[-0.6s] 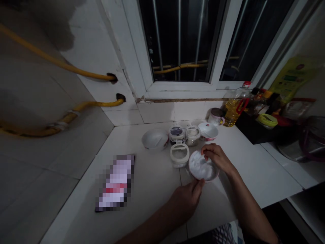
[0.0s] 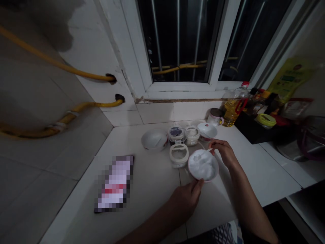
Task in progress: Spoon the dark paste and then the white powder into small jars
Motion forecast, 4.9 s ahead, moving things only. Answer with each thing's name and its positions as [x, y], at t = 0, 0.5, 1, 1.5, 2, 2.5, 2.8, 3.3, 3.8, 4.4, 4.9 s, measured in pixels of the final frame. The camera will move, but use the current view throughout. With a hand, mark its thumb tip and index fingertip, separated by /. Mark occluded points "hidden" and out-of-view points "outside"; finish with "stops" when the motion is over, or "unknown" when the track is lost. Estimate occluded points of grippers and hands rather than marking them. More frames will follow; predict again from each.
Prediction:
small white plastic spoon: [206, 152] [202, 150] [183, 155] [204, 158] [205, 155] [201, 150] [185, 154] [205, 154] [204, 157] [204, 151] [184, 155]
right hand: [212, 147]/[209, 148] [211, 146]/[208, 145] [198, 157]/[187, 159] [208, 152]/[204, 156] [210, 149]/[207, 151] [208, 146]/[206, 146] [198, 155]/[190, 156] [209, 149]/[205, 153] [207, 151]/[204, 154] [213, 146]/[210, 147] [198, 156]/[188, 158]

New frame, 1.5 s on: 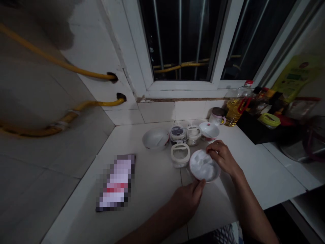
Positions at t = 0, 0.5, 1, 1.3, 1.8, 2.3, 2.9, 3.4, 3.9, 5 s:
small white plastic spoon: [206, 158] [207, 155] [203, 150] [186, 154] [207, 154] [205, 157] [206, 151] [185, 155] [207, 154] [206, 154]
right hand: [210, 152]/[206, 156] [212, 149]/[209, 151] [210, 146]/[208, 146] [200, 155]/[191, 156] [211, 149]/[206, 153] [208, 151]/[205, 154] [214, 146]/[212, 147] [199, 156]/[190, 158] [213, 149]/[209, 152] [212, 148]/[208, 151]

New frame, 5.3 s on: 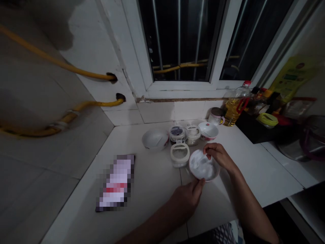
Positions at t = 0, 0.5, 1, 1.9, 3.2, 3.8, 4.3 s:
small white plastic spoon: [204, 157] [206, 151] [185, 152] [204, 157] [202, 148] [201, 150] [204, 156]
right hand: [207, 152]/[204, 156] [213, 145]/[211, 146] [199, 157]/[189, 158] [208, 153]/[203, 156] [211, 143]/[209, 145] [213, 147]/[208, 150] [208, 151]/[204, 155]

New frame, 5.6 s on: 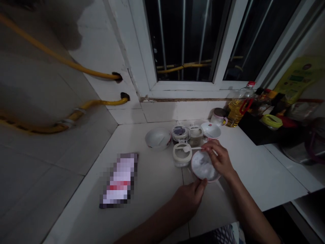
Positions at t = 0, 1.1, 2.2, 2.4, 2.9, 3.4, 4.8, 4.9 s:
small white plastic spoon: [193, 148] [207, 156] [197, 145] [188, 153] [207, 155] [203, 159] [207, 157] [208, 156]
right hand: [206, 149]/[201, 150] [211, 150]/[208, 153] [208, 144]/[205, 145] [203, 155]/[194, 156] [212, 151]/[207, 153] [209, 152]/[204, 155] [211, 151]/[207, 154] [213, 150]/[209, 152]

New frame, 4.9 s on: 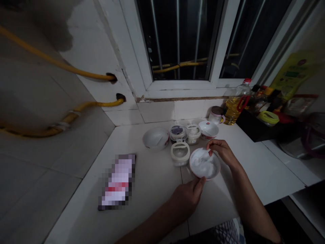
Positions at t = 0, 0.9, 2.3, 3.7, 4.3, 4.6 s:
small white plastic spoon: [206, 154] [198, 147] [206, 152] [207, 155] [206, 154] [207, 150]

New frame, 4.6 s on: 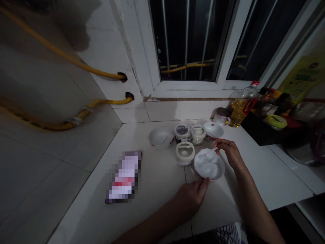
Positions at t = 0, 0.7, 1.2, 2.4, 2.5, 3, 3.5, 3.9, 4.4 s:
small white plastic spoon: [212, 151] [201, 147] [205, 161] [211, 154] [212, 151] [198, 149] [206, 156] [207, 156] [206, 159]
right hand: [217, 146]/[214, 147] [215, 148]/[210, 149] [210, 155]/[206, 158] [216, 147]/[213, 149] [216, 145]/[214, 146] [208, 152]/[199, 152] [211, 153]/[204, 154] [211, 152]/[205, 153] [209, 153]/[205, 156]

